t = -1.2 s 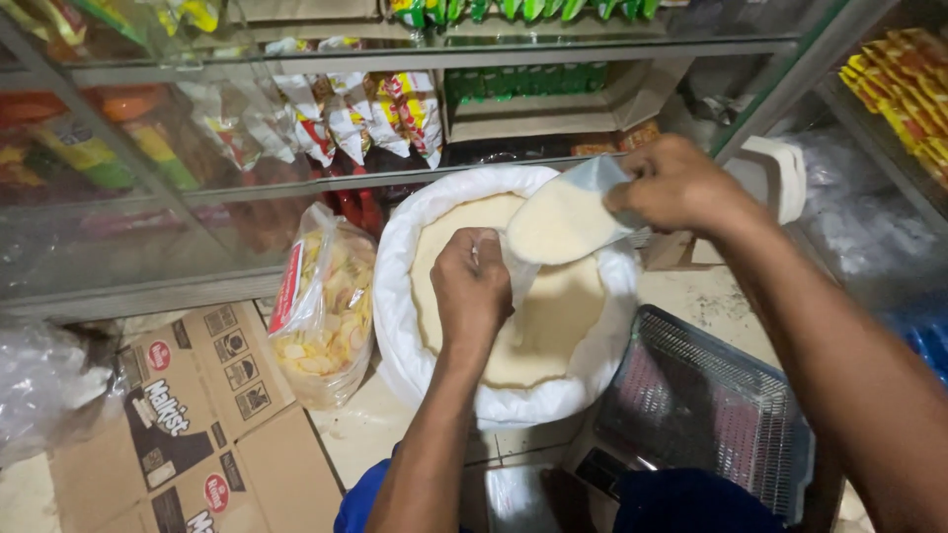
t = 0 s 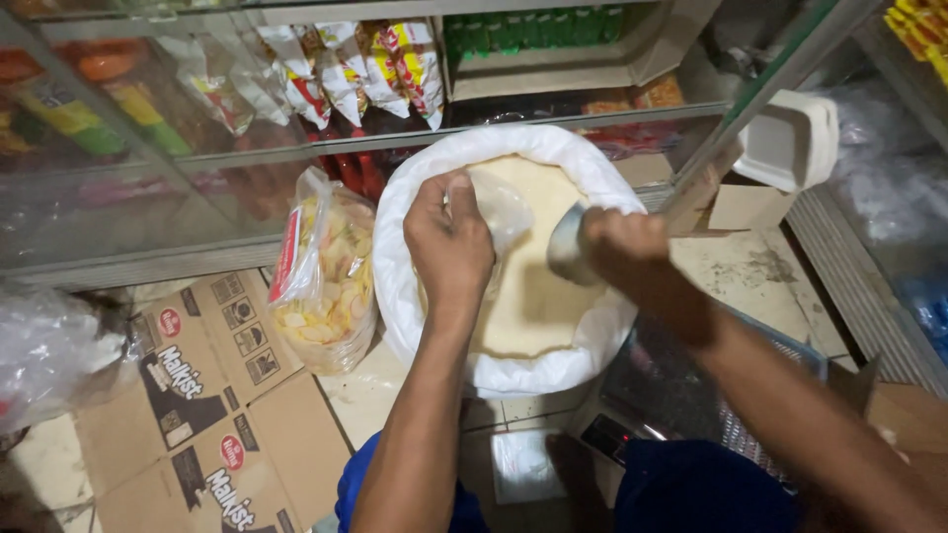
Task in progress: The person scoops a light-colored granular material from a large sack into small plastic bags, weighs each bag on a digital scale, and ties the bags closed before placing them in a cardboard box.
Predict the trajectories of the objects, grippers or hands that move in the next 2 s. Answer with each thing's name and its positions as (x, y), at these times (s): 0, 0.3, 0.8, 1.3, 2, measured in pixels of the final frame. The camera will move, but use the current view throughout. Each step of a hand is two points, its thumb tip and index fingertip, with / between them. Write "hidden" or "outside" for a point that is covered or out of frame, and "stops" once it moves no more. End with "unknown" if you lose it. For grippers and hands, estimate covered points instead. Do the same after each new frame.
translucent plastic scoop: (572, 246) (543, 269) (541, 276) (613, 201) (525, 157)
small clear plastic bag: (499, 216) (480, 205) (483, 207) (507, 228) (523, 259)
left hand: (455, 183)/(465, 179) (437, 196)/(449, 193) (430, 199)/(445, 198) (464, 185)/(480, 184) (487, 195)/(503, 193)
right hand: (594, 222)/(598, 223) (566, 267)/(571, 267) (558, 281)/(562, 280) (648, 189)/(678, 199) (560, 173)/(560, 165)

